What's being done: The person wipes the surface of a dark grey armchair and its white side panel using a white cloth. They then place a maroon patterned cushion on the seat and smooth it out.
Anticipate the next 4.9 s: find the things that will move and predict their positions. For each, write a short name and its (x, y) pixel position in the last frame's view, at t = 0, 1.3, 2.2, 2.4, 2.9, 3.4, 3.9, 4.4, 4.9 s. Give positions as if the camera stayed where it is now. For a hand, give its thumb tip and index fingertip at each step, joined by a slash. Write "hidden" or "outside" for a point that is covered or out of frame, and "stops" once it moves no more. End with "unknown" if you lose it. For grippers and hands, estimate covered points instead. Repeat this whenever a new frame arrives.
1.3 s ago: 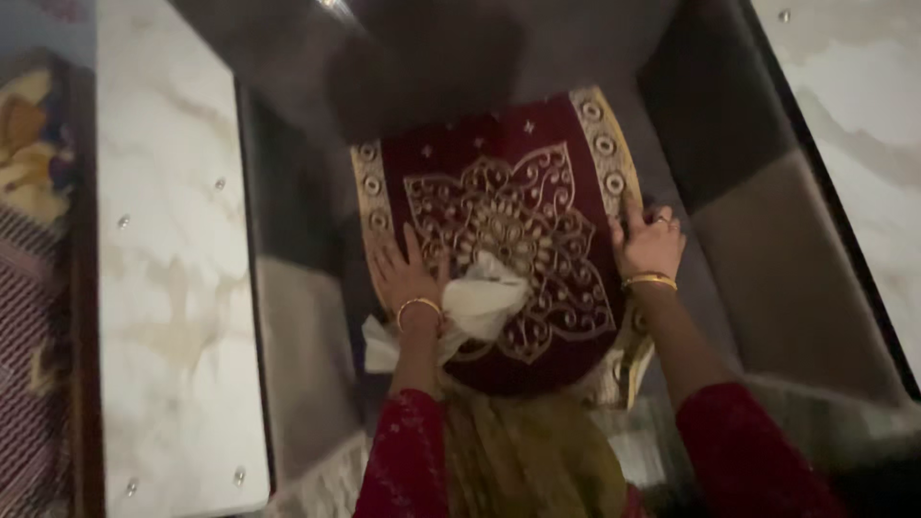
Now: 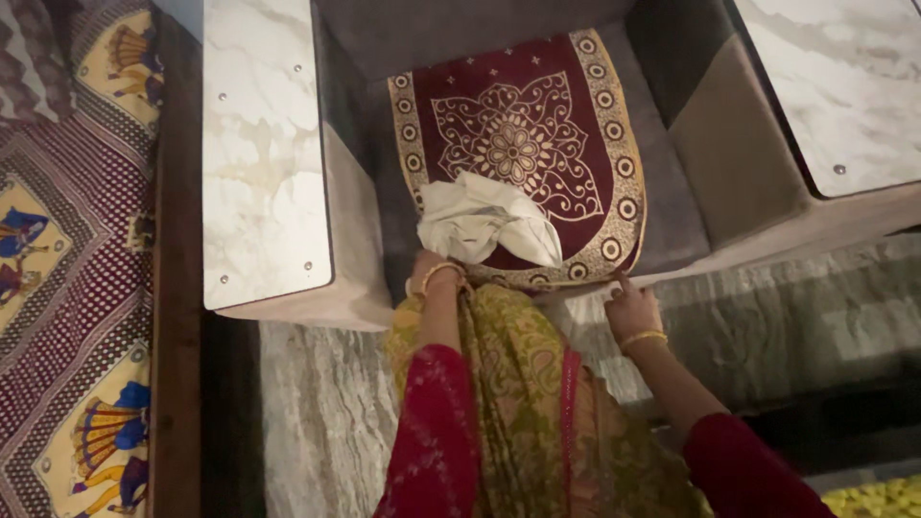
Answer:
white cloth: (485, 222) (474, 220) (457, 223) (459, 210) (465, 214) (465, 174) (448, 158) (418, 101) (401, 114)
maroon and gold patterned seat cover: (515, 152) (507, 146) (510, 147) (510, 147) (515, 151) (498, 137) (515, 145) (480, 147) (463, 191)
left hand: (451, 267)/(431, 266) (447, 258)/(450, 256) (435, 239)/(431, 243) (462, 242)/(465, 227) (487, 250)/(467, 231) (524, 206)/(496, 169) (483, 162)/(476, 125) (461, 95)/(465, 65) (465, 89)/(449, 58)
right hand: (615, 312)/(614, 313) (522, 306)/(498, 279) (636, 296)/(639, 279) (599, 288)/(591, 260) (597, 290)/(602, 269) (558, 201)/(582, 160) (557, 144)/(572, 110) (491, 102)/(502, 71) (481, 73)/(501, 60)

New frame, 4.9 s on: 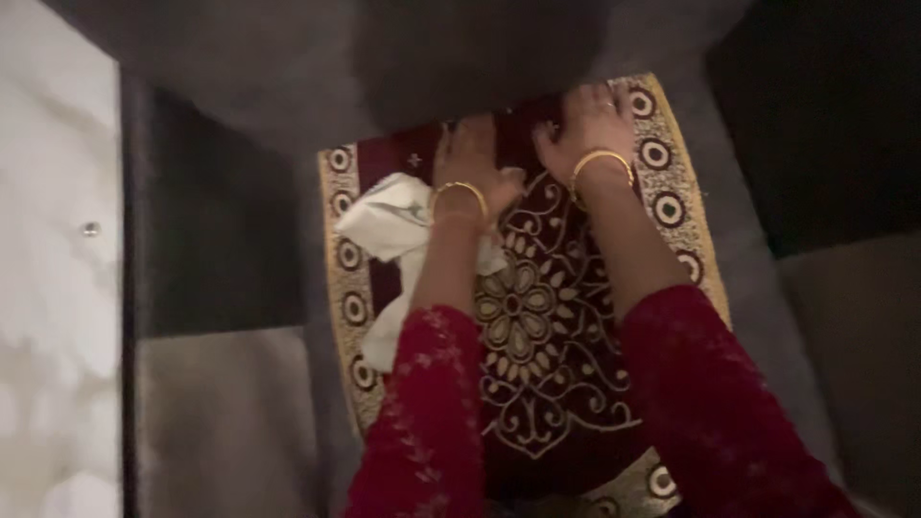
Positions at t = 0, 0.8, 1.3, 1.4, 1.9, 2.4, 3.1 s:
white cloth: (403, 235) (401, 224) (402, 227) (402, 230) (489, 259) (475, 238) (592, 327)
maroon and gold patterned seat cover: (515, 299) (511, 300) (511, 306) (511, 309) (536, 315) (576, 339) (600, 269)
left hand: (516, 175)/(479, 110) (508, 161)/(485, 103) (509, 165)/(484, 112) (506, 166)/(483, 110) (482, 173)/(409, 151) (421, 192)/(386, 179) (568, 294)/(565, 238)
right hand: (540, 124)/(575, 87) (542, 98)/(565, 87) (523, 107)/(565, 104) (523, 112)/(560, 115) (522, 147)/(530, 114) (465, 211)/(462, 168) (594, 323)/(587, 230)

